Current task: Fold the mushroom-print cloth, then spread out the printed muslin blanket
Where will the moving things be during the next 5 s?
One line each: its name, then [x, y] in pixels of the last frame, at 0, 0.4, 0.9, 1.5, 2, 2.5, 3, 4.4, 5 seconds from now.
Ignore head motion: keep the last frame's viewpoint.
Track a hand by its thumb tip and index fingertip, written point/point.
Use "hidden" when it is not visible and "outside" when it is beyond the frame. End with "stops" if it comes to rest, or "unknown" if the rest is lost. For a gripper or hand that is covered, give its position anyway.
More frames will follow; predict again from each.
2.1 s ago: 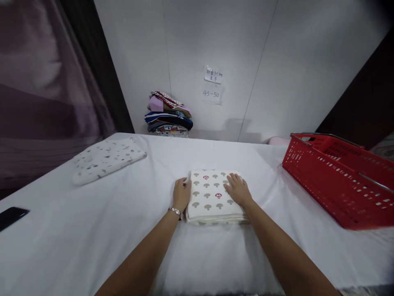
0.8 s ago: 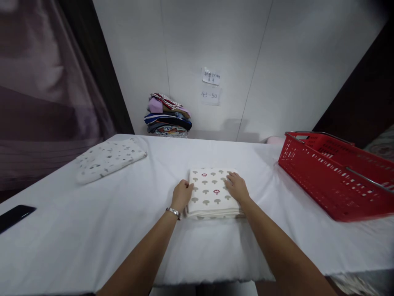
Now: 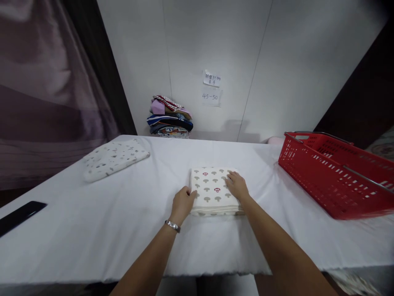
folded mushroom-print cloth: [216, 191] [216, 191] [216, 191] [215, 191] [216, 191] [215, 191] [215, 191] [208, 173] [203, 177]
left hand: [195, 192]/[190, 197] [194, 193]/[190, 200] [195, 197]/[189, 204] [194, 201]/[189, 206] [209, 182]/[204, 173] [209, 185]/[202, 177] [209, 186]/[202, 177] [190, 164]/[178, 158] [190, 177]/[184, 170]
right hand: [227, 180]/[225, 177] [227, 180]/[225, 177] [227, 181]/[225, 177] [227, 180]/[225, 177] [227, 180]/[225, 177] [223, 178]/[222, 173] [219, 177]/[220, 171] [234, 170]/[236, 164] [231, 182]/[227, 182]

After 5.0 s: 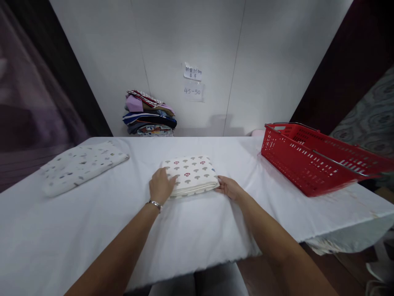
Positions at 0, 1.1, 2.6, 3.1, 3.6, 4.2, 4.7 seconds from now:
left hand: [177, 176]/[169, 169] [214, 185]/[215, 181] [211, 182]/[212, 182] [213, 184]/[212, 185] [213, 184]/[213, 187] [213, 184]/[213, 182] [212, 183]/[213, 183]
right hand: [219, 176]/[215, 177] [217, 185]/[215, 179] [217, 183]/[217, 182] [217, 184]/[216, 183] [217, 186]/[217, 187] stops

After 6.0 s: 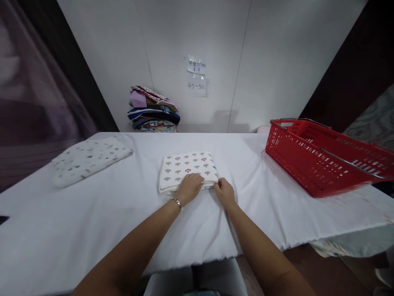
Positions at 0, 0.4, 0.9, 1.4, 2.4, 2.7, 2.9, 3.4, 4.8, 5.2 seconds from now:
left hand: [202, 184]/[204, 182] [177, 187]/[178, 184] [165, 191]/[170, 186] [159, 192]/[167, 187] [162, 194]/[166, 190] [160, 187]/[164, 184] [161, 192]/[165, 189] [161, 193]/[166, 188] [192, 183]/[193, 184] [189, 181]/[193, 183]
right hand: [217, 184]/[217, 186] [215, 184]/[217, 178] [216, 184]/[216, 179] [215, 184]/[216, 180] [216, 184]/[216, 180] [216, 184]/[215, 182] [216, 184]/[215, 183] [217, 184]/[216, 184] [217, 184]/[212, 178] [217, 184]/[213, 179]

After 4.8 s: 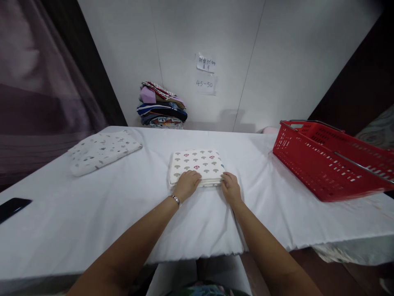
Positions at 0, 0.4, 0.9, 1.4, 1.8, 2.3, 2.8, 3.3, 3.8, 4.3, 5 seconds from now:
left hand: [200, 179]/[201, 180] [198, 177]/[200, 179] [202, 182]/[203, 182] [203, 182]/[204, 183] [204, 182]/[205, 182] [219, 180]/[219, 180] [221, 178]/[222, 179] [223, 180]/[223, 181] [221, 180]/[223, 180] [223, 180]/[224, 179] [196, 182]/[198, 179]

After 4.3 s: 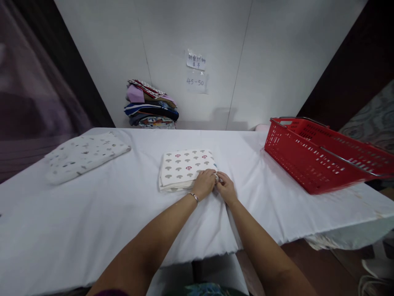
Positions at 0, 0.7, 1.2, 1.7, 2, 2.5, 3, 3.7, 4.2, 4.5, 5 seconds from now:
left hand: [215, 179]/[217, 179] [188, 183]/[190, 180] [186, 183]/[188, 182] [185, 183]/[187, 182] [177, 186]/[178, 184] [181, 183]/[183, 183] [191, 180]/[193, 181] [191, 181]/[193, 182] [193, 181]/[194, 183] stops

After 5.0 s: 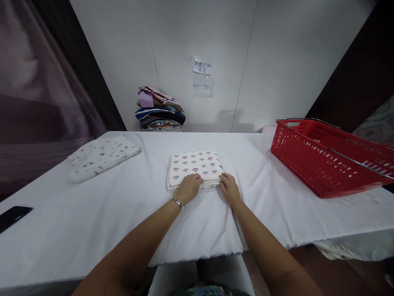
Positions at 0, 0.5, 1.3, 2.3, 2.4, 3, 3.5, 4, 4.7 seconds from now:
left hand: [198, 183]/[202, 185] [202, 183]/[201, 185] [201, 184]/[200, 186] [205, 185]/[204, 183] [206, 185]/[205, 183] [206, 183]/[205, 183] [205, 184]/[205, 183] [195, 185]/[200, 183] [200, 186]/[201, 183]

